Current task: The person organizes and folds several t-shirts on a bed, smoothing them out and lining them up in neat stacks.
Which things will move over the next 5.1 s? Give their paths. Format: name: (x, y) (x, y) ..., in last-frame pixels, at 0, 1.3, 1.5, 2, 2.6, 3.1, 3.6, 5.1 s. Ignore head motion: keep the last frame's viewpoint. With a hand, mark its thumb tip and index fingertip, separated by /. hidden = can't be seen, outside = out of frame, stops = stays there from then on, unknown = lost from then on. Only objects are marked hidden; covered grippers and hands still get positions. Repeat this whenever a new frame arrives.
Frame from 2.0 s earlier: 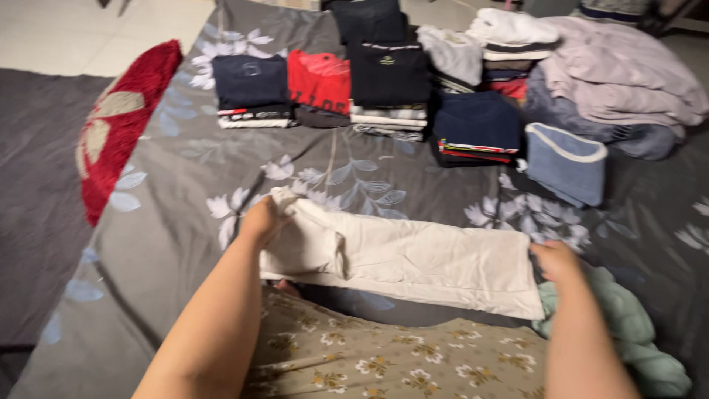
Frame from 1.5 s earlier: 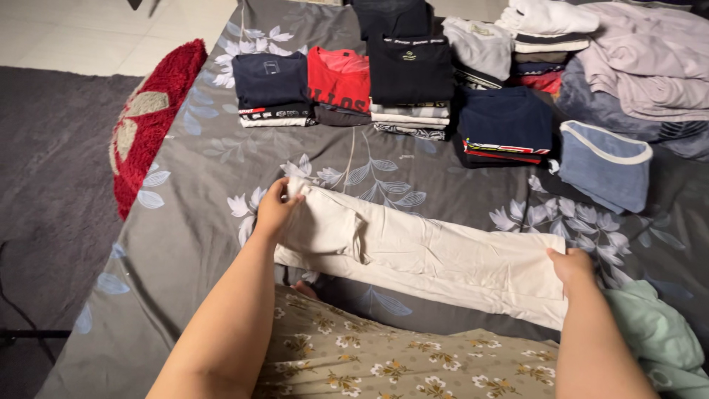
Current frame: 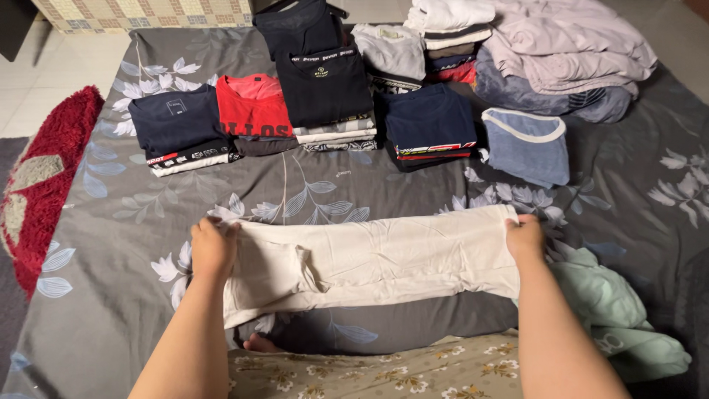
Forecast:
white t-shirt: (371, 260) (364, 253) (367, 256) (396, 281) (342, 268) (372, 262) (376, 264) (337, 271)
left hand: (235, 226)/(213, 221) (379, 313)/(387, 274) (400, 332)/(403, 285) (365, 243)/(392, 240) (286, 262)/(275, 255) (324, 265)/(321, 267) (375, 263)/(366, 236) (306, 257)/(294, 250)
right hand: (504, 221)/(517, 218) (491, 232)/(506, 234) (505, 234)/(520, 236) (487, 236)/(491, 213) (406, 252)/(411, 251) (430, 242)/(435, 242) (429, 240)/(437, 242) (324, 305)/(321, 265)

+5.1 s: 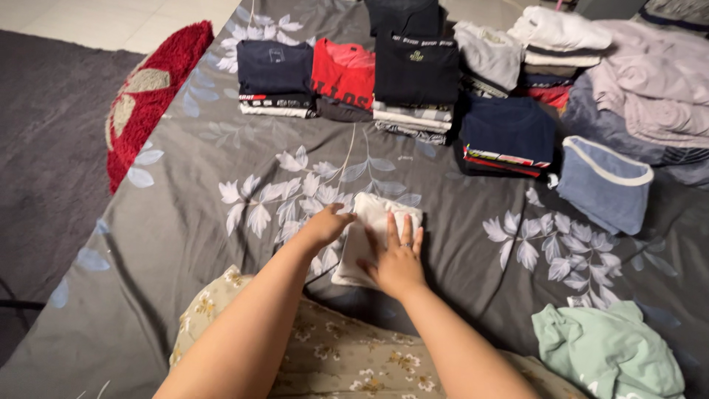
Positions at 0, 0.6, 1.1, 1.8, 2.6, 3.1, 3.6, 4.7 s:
white t-shirt: (379, 238) (382, 241) (386, 237) (411, 220) (403, 220) (394, 206) (394, 169) (292, 133)
mint green t-shirt: (609, 352) (609, 352) (609, 352) (609, 352) (609, 352) (609, 352) (609, 352) (640, 394)
left hand: (355, 216)/(343, 209) (378, 241)/(365, 211) (395, 240)/(379, 203) (385, 221)/(386, 224) (375, 230)/(360, 209) (366, 179)/(354, 166) (392, 171)/(384, 146) (353, 143)/(334, 105)
right hand: (359, 263)/(367, 227) (379, 248)/(383, 221) (404, 227)/(421, 223) (427, 267)/(412, 234) (382, 236)/(382, 212) (435, 188)/(444, 198) (396, 175)/(406, 156) (567, 348)/(596, 329)

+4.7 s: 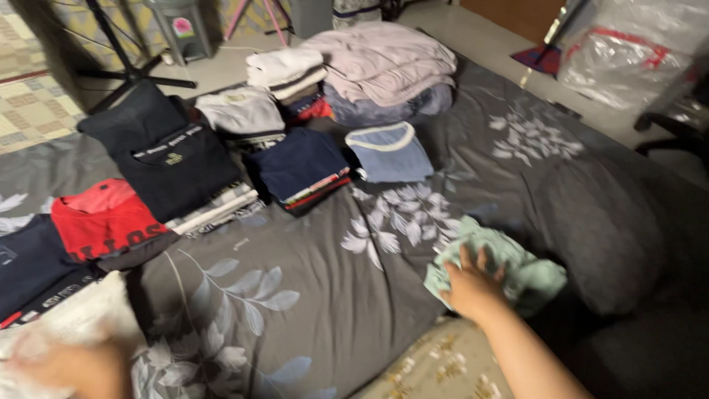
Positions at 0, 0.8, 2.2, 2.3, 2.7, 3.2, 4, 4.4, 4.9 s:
white t-shirt: (75, 330) (36, 367) stops
mint green t-shirt: (501, 266) (405, 260) (247, 384) (253, 376) (255, 368) (273, 283) (313, 317) (316, 338) (316, 340)
left hand: (133, 308)/(67, 298) (394, 338)/(364, 320) outside outside outside outside (233, 372)/(251, 361) outside outside/(260, 385)
right hand: (441, 293)/(444, 262) (422, 257)/(421, 236) (370, 246)/(369, 227) (351, 277)/(350, 258) (332, 336)/(340, 317) (381, 229)/(377, 225) outside/(257, 397) (306, 325)/(284, 298) (316, 318)/(303, 315)

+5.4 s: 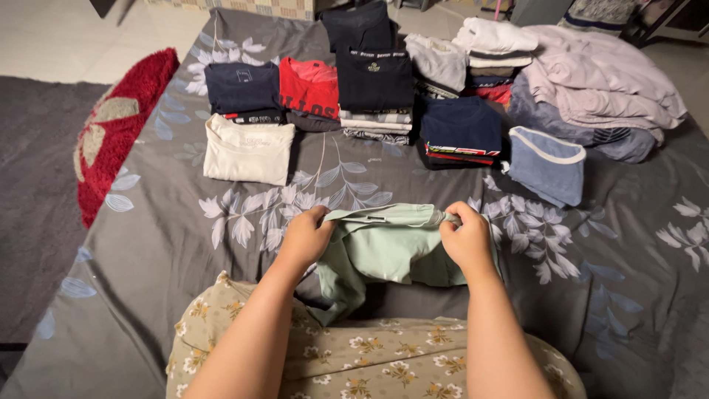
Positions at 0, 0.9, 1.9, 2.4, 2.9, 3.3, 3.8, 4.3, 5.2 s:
mint green t-shirt: (385, 249) (433, 71) (361, 226) (362, 222) (363, 210) (365, 208) (377, 236) (376, 272) (376, 272)
right hand: (449, 221)/(448, 216) outside (456, 167)/(449, 161) (427, 219)/(427, 204) (434, 267)/(454, 263) (386, 285)/(388, 281) (551, 330)/(542, 315) (585, 362)/(601, 333) (420, 234)/(433, 213)

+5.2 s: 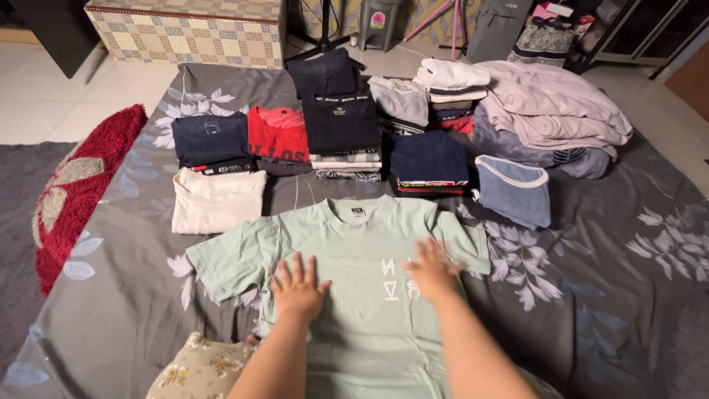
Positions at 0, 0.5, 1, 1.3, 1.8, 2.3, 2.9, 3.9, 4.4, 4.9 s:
mint green t-shirt: (360, 294) (362, 296) (366, 306) (366, 306) (366, 306) (366, 306) (366, 306) (366, 306) (366, 306) (374, 321)
left hand: (329, 280)/(309, 255) (310, 260)/(284, 241) (359, 276)/(341, 248) (328, 277)/(309, 253) (355, 269)/(339, 242) (317, 255)/(293, 234) (321, 260)/(305, 237) (325, 330)/(308, 292) (304, 375)/(283, 359) (225, 289)/(216, 298)
right hand: (405, 264)/(417, 241) (485, 244)/(499, 239) (378, 264)/(387, 238) (370, 271)/(380, 247) (373, 264)/(386, 238) (424, 251)/(438, 232) (412, 255)/(423, 235) (440, 301)/(462, 281) (416, 394)/(423, 357) (433, 393)/(442, 360)

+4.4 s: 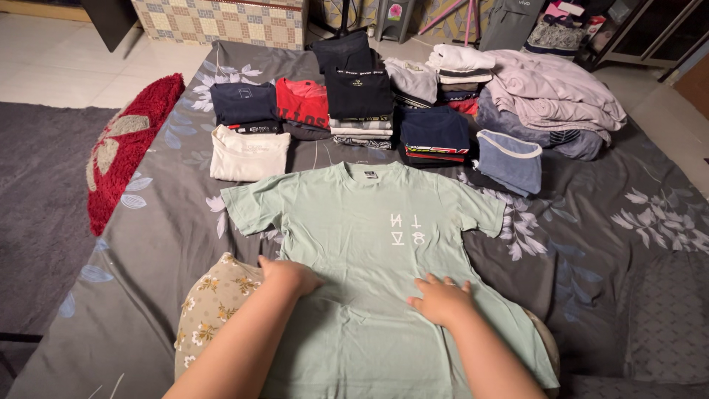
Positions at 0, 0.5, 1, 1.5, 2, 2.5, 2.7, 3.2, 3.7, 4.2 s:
mint green t-shirt: (374, 272) (378, 272) (379, 265) (374, 261) (372, 259) (368, 245) (345, 239) (294, 197) (335, 233) (320, 227)
left hand: (322, 280)/(304, 272) (256, 222)/(247, 230) (233, 216)/(232, 212) (276, 197)/(274, 188) (322, 256)/(313, 249) (380, 243)/(375, 241) (351, 226)/(363, 226) (270, 195)/(292, 190) (306, 231)/(323, 232) (283, 209)/(299, 210)
right hand: (410, 301)/(418, 279) (424, 302)/(434, 283) (405, 296)/(413, 278) (423, 289)/(431, 274) (449, 278)/(460, 276) (392, 241)/(396, 220) (311, 316)/(300, 292) (420, 258)/(396, 243) (355, 228)/(349, 228) (377, 227)/(369, 231)

